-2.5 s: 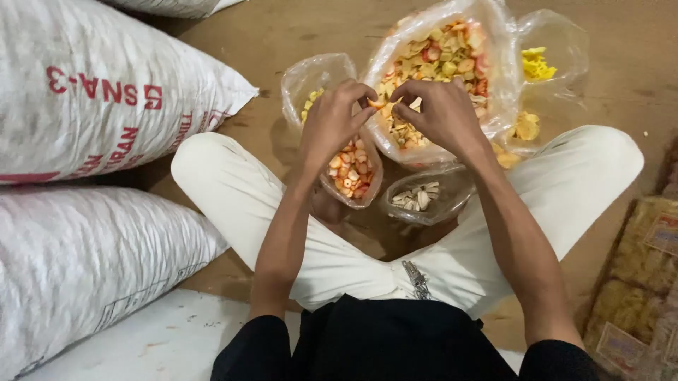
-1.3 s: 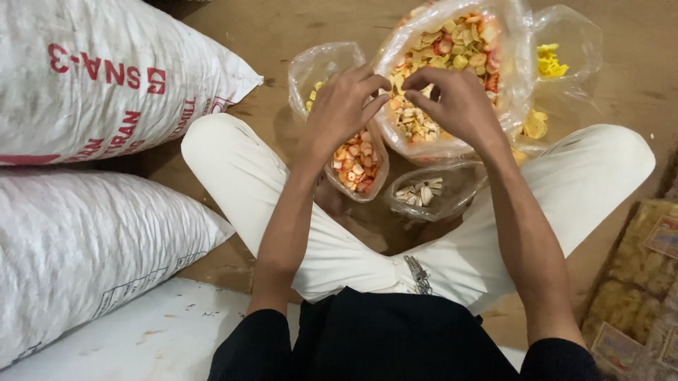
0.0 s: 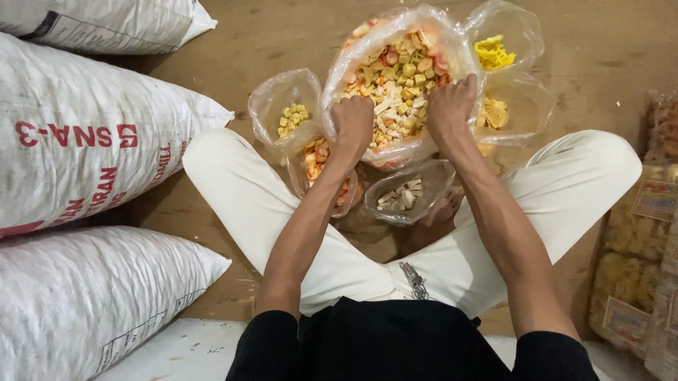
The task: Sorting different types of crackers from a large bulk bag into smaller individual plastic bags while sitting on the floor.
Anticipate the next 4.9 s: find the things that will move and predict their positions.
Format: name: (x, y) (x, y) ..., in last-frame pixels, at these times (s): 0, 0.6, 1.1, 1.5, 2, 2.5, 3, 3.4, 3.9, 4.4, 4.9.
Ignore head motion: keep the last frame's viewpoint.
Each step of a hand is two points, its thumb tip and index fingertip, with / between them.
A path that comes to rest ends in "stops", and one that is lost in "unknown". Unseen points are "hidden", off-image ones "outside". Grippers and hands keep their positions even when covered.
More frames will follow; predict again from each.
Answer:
orange-rimmed cracker: hidden hidden (372, 112) (351, 114) (317, 147) hidden hidden hidden hidden hidden hidden
left hand: (359, 114)/(363, 120) (363, 113)/(365, 115) (382, 118)/(377, 113) (355, 120)/(353, 118) (315, 147)/(312, 146) (309, 145)/(308, 146) (350, 118)/(348, 110) (386, 119)/(378, 120) (389, 124)/(393, 127) (391, 113)/(389, 127) (391, 115)/(389, 127)
right hand: (446, 105)/(446, 111) (445, 102)/(442, 98) (419, 101)/(411, 92) (379, 112)/(370, 101) (331, 144)/(325, 136) (322, 152)/(317, 148) (384, 96)/(379, 88) (423, 101)/(422, 97) (434, 116)/(431, 109) (442, 94)/(420, 68) (438, 91)/(427, 73)

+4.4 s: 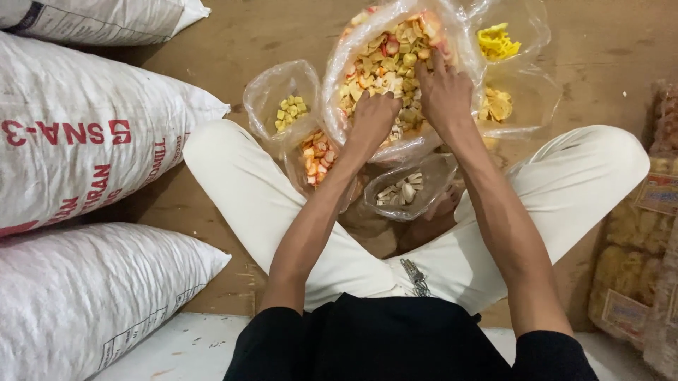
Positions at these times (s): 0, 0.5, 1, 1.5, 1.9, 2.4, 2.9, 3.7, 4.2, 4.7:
left hand: (389, 107)/(387, 122) (389, 109)/(388, 122) (396, 113)/(395, 125) (387, 120)/(394, 113) (391, 119)/(393, 121) (384, 99)/(384, 124) (384, 108)/(389, 122) (388, 98)/(379, 84) (371, 104)/(386, 92) (351, 98)/(359, 72)
right hand: (443, 87)/(419, 59) (438, 83)/(427, 65) (436, 81)/(424, 62) (432, 76)/(428, 67) (437, 79)/(425, 72) (423, 77)/(421, 68) (420, 80)/(424, 74) (415, 82)/(423, 71) stops

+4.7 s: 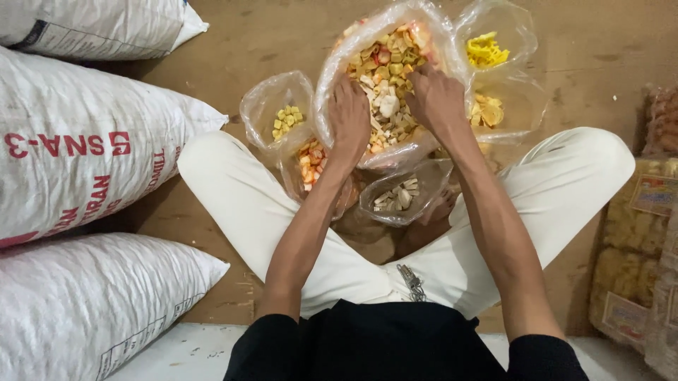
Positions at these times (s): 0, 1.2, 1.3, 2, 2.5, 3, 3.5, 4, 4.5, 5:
orange-rimmed cracker: hidden (358, 96) (346, 101) (293, 155) (299, 157) hidden hidden hidden hidden hidden
left hand: (346, 106)/(353, 81) (357, 100)/(358, 97) (348, 105)/(345, 85) (286, 158)/(289, 155) (291, 157)/(297, 156) (321, 118)/(323, 113) (367, 111)/(365, 100) (369, 109)/(370, 113) (375, 115)/(375, 120) (385, 126)/(389, 123)
right hand: (406, 89)/(411, 82) (385, 84)/(384, 86) (374, 89)/(371, 90) (321, 158)/(310, 151) (322, 179)/(318, 172) (343, 144)/(342, 138) (418, 79)/(414, 67) (409, 104)/(396, 93) (401, 117)/(395, 107) (409, 103)/(408, 100)

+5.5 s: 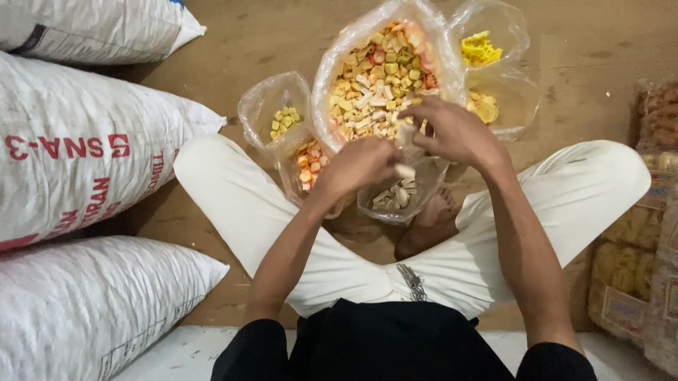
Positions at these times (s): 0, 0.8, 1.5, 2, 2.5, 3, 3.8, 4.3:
round white cracker: (406, 132) (406, 183) (401, 195) stops
left hand: (393, 177)/(398, 170) (386, 181)/(386, 186) (387, 181)/(385, 187) (389, 186)/(388, 190) (389, 135)/(389, 132) (363, 121)/(365, 113) (358, 111)/(363, 107) (368, 115)/(368, 108)
right hand: (416, 136)/(406, 118) (419, 183)/(418, 176) (410, 190)/(403, 178) (420, 199)/(409, 178) (413, 115)/(410, 105) (382, 117)/(382, 104) (385, 99)/(380, 102) (386, 108)/(387, 103)

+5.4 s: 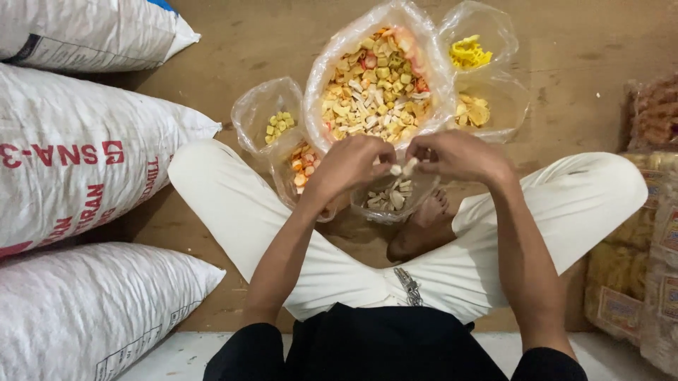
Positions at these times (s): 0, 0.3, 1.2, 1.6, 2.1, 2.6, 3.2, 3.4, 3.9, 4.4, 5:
white stick cracker: (410, 165) (410, 179) hidden hidden hidden hidden hidden hidden hidden hidden hidden
white stick cracker: hidden hidden hidden hidden hidden hidden (366, 102) (366, 103) (396, 171) hidden hidden
small white cracker piece: hidden hidden hidden hidden hidden hidden (375, 100) (380, 102) (403, 150) hidden hidden
left hand: (390, 167)/(393, 166) (384, 188)/(384, 186) (375, 119)/(370, 116) (368, 111)/(373, 102) (361, 110)/(368, 105) (357, 108)/(361, 110) (363, 110)/(363, 106) (373, 108)/(368, 98) (392, 173)/(392, 167) (381, 184)/(378, 180) (387, 177)/(388, 183)
right hand: (415, 167)/(410, 165) (419, 194)/(412, 186) (400, 116)/(399, 108) (386, 110)/(385, 102) (385, 101)/(382, 103) (380, 106)/(377, 103) (380, 111)/(382, 105) (386, 104)/(390, 101) (413, 159)/(409, 146) (414, 195)/(411, 185) (410, 189)/(409, 181)

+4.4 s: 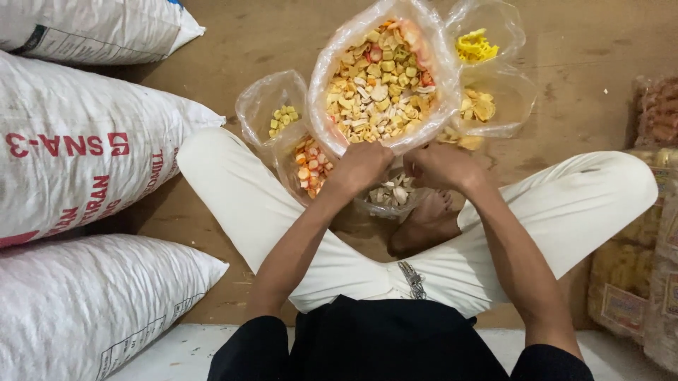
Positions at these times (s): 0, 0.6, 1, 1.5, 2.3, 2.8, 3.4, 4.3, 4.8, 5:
left hand: (384, 178)/(381, 174) (390, 171)/(391, 177) (389, 170)/(389, 176) (409, 177)/(400, 180) (364, 119)/(373, 116) (364, 115)/(368, 118) (381, 120)/(375, 115) (392, 187)/(387, 178) (342, 108)/(354, 118) (345, 108)/(355, 124)
right hand: (417, 189)/(414, 179) (412, 183)/(412, 175) (413, 183)/(413, 174) (419, 171)/(415, 164) (396, 113)/(392, 106) (391, 107)/(394, 106) (401, 111)/(409, 101) (429, 178)/(421, 172) (406, 110)/(403, 101) (396, 111)/(392, 104)

